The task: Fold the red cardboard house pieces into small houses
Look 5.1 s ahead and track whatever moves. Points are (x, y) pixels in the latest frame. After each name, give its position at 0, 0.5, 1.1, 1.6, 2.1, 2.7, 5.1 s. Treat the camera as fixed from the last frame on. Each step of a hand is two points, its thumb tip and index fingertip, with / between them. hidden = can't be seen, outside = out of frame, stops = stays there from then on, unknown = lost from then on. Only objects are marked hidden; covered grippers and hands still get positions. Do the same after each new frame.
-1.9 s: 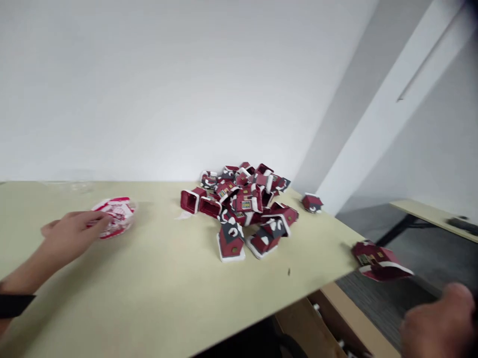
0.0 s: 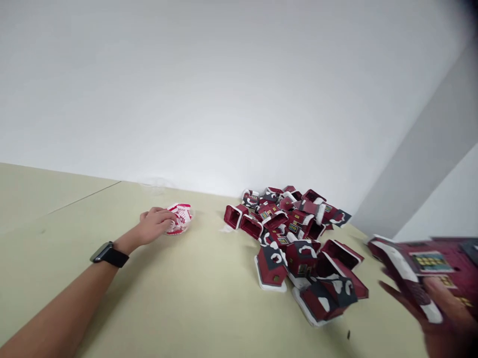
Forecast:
red cardboard house with snowy roof: hidden (209, 222) (217, 223) (215, 222) (211, 225) (199, 230) hidden
small red and white awning strip: hidden (173, 213) (188, 222) (197, 216) (198, 227) (196, 230) hidden
left hand: (171, 219)/(177, 224) (175, 211)/(179, 209) (189, 214)/(189, 223) (203, 221)/(196, 222) (200, 221)/(193, 231) (198, 224)/(197, 215) (292, 278)/(285, 252)

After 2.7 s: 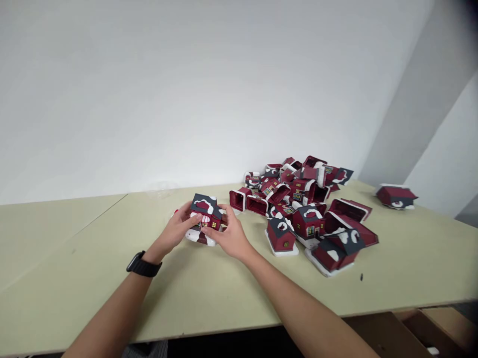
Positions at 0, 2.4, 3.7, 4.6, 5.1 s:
red cardboard house with snowy roof: (205, 218) hidden hidden outside outside
red cardboard house with snowy roof: (281, 236) (285, 235) (225, 212) stops
small red and white awning strip: hidden hidden (178, 208) (211, 212) (212, 213)
left hand: (203, 213)/(201, 206) (299, 241)/(290, 220) (182, 205)/(181, 208) (214, 208)/(214, 210) (211, 209)/(214, 209)

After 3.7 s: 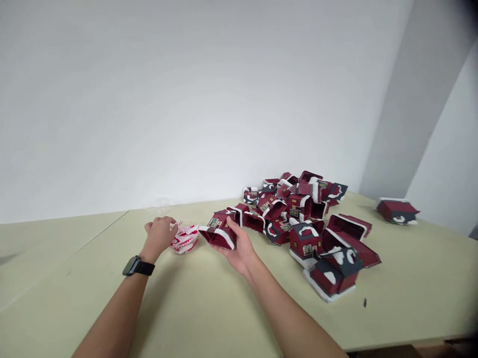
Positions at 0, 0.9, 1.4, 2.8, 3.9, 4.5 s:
red cardboard house with snowy roof: (220, 231) (215, 232) (215, 232) (215, 232) (213, 233) (212, 236)
small red and white awning strip: (176, 227) (206, 232) stops
left hand: (179, 224)/(178, 226) (208, 227)/(209, 229) (206, 228)/(209, 228) (206, 228)/(209, 229) (205, 226)/(202, 229) (207, 226)/(214, 223)
right hand: (227, 216)/(220, 221) (208, 236)/(222, 213) (207, 237)/(220, 213) (207, 237)/(219, 212) (211, 235)/(221, 217) (208, 233)/(213, 225)

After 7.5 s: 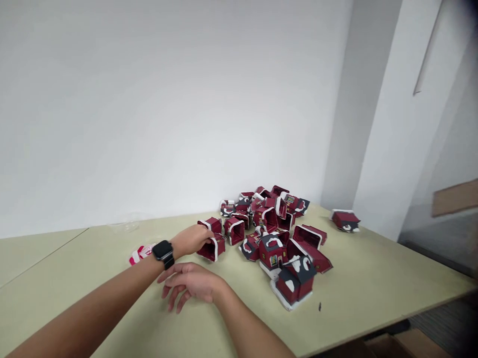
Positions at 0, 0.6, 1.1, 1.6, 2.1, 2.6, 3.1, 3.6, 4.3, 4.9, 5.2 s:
red cardboard house with snowy roof: (212, 247) (175, 247) (177, 252) (174, 251) (165, 262) (144, 270) (130, 276) (127, 277) (122, 274) (138, 269) (138, 268)
small red and white awning strip: hidden hidden hidden (138, 243) (171, 249) (172, 259) (169, 260) (173, 261) (176, 253) (181, 258) (180, 258)
left hand: (210, 240)/(213, 246) (165, 250)/(177, 245) (141, 250)/(139, 255) (143, 243)/(139, 247) (176, 247)/(174, 255) (174, 252)/(171, 259) (171, 250)/(169, 257) (173, 249)/(171, 257) (173, 248)/(175, 246) (182, 256)/(182, 241) (184, 255)/(181, 240)
right hand: (162, 287)/(161, 285) (199, 233)/(186, 238) (201, 234)/(194, 241) (196, 237)/(192, 240) (176, 260)/(193, 235) (174, 268)/(190, 235) (175, 269)/(190, 234) (175, 269)/(190, 236) (182, 251)/(180, 248) (178, 257)/(184, 242) (180, 257)/(185, 240)

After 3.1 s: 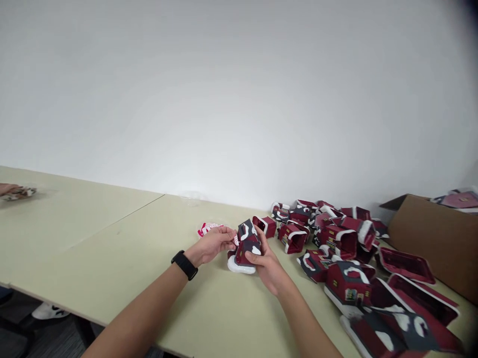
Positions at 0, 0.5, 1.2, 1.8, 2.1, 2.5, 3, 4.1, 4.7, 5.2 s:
red cardboard house with snowy roof: (246, 248) (243, 247) (241, 243) (259, 246) (261, 245) (266, 290) (138, 206) stops
red cardboard house with snowy roof: (264, 227) (264, 227) (264, 227) (264, 227) (264, 227) (264, 227) (264, 227) (272, 230) (263, 234) (248, 244)
small red and white awning strip: (235, 241) (237, 243) (242, 237) (247, 243) (247, 243) (232, 289) (107, 215) hidden hidden hidden
small red and white awning strip: hidden hidden hidden hidden hidden hidden hidden hidden (205, 226) (233, 232)
left hand: (241, 233)/(235, 238) (242, 232)/(235, 239) (243, 232)/(240, 230) (252, 243)/(248, 228) (256, 243)/(249, 227) (238, 292)/(230, 258) (107, 228)/(89, 217) (271, 239)/(272, 216) (204, 227)/(205, 227) (238, 232)/(235, 237)
right hand: (246, 252)/(253, 224) (245, 252)/(253, 225) (252, 237)/(244, 234) (249, 242)/(249, 230) (251, 243)/(250, 228) (264, 234)/(263, 232) (262, 237)/(261, 234) unknown

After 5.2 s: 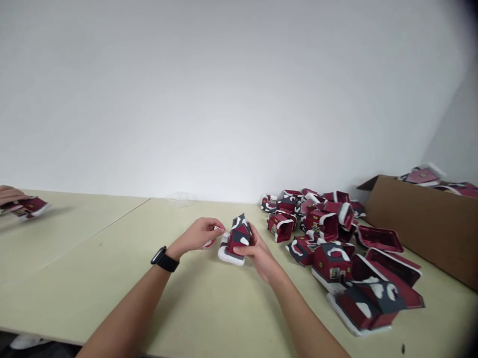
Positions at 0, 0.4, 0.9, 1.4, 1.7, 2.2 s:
small red and white awning strip: (220, 230) (221, 228) (223, 226) (224, 239) stops
left hand: (225, 230)/(223, 235) (231, 231)/(230, 233) (229, 226)/(221, 240) (228, 229)/(223, 245) stops
right hand: (233, 250)/(239, 222) (234, 248)/(238, 224) (234, 251)/(237, 224) (233, 256)/(236, 224) (232, 258)/(236, 225) (231, 260)/(237, 225)

